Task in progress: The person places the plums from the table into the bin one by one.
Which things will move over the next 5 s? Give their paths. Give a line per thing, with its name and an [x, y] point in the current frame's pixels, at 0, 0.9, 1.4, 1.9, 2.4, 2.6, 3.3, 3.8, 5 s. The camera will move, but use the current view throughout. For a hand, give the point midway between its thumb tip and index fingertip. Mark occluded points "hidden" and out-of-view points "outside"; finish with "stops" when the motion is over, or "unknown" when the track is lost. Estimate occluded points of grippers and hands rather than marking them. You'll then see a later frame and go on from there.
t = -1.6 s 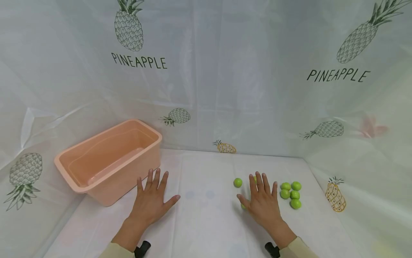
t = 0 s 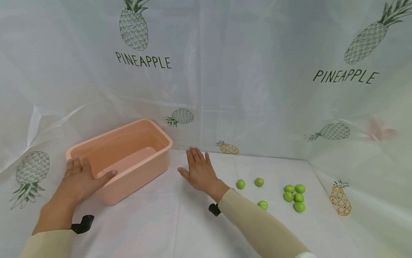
peach plastic bin: [121, 161] [139, 163] [152, 167] [173, 176] [187, 186] [193, 191] stops
left hand: [93, 165] [113, 167] [122, 166] [143, 176] [157, 185] [161, 189] [153, 181] [148, 181] unknown
right hand: [183, 160] [182, 156] [194, 170] [216, 185] [227, 179] [230, 176] [230, 173] unknown

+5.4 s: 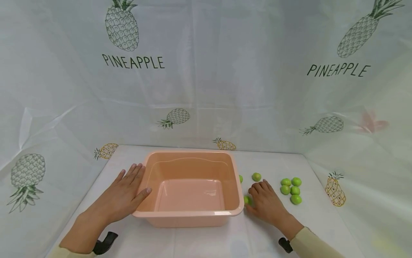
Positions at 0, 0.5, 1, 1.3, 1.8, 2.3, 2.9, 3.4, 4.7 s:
green plum: [247, 200] [246, 198] [247, 194] [248, 188] [238, 165] [207, 178] [200, 184] [200, 183] [198, 208]
right hand: [250, 202] [250, 202] [250, 197] [252, 190] [243, 169] [210, 182] [203, 187] [204, 186] [221, 170]

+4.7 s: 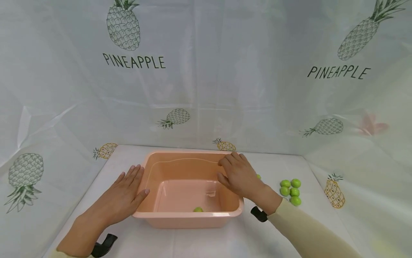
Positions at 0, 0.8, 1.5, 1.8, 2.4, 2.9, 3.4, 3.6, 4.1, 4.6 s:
green plum: [259, 203] [259, 203] [260, 201] [260, 201] [264, 197] [261, 188] [252, 171] [243, 167] [213, 176] [203, 184]
right hand: [221, 171] [262, 194] [263, 205] [264, 204] [268, 200] [265, 190] [257, 175] [246, 171] [216, 179] [206, 187]

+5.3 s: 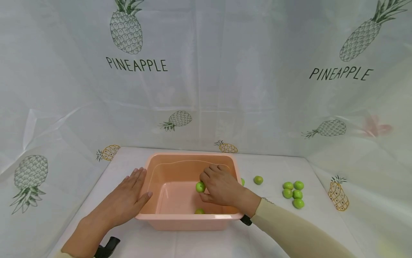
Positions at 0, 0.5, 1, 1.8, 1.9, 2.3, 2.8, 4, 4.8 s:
green plum: [200, 187] [184, 210] stops
green plum: [243, 181] [243, 181] [243, 181] [243, 181] [243, 181] [244, 183] [245, 179] [252, 175] [228, 167]
right hand: [203, 190] [204, 186] [238, 161] [243, 183] [243, 184] [244, 185] [247, 183] [257, 178] [232, 170]

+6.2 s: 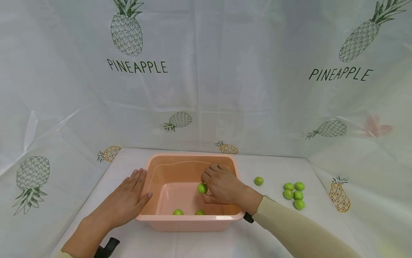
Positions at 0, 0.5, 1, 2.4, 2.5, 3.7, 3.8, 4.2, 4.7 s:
green plum: [202, 188] [190, 201] stops
green plum: [259, 181] [259, 181] hidden [258, 181] [258, 181] [268, 175] [267, 174] [260, 171] [243, 165]
right hand: [205, 191] [206, 187] [233, 162] [264, 183] [264, 185] [275, 180] [275, 179] [268, 176] [249, 169]

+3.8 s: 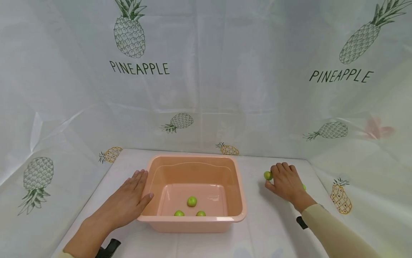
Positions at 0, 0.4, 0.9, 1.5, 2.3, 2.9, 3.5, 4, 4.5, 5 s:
green plum: [268, 176] [261, 172] [244, 166] [212, 177] [205, 205] hidden hidden hidden hidden hidden
right hand: [276, 180] [269, 177] [250, 170] [217, 181] [214, 187] [228, 174] [288, 182] [308, 197] [308, 207] [309, 213]

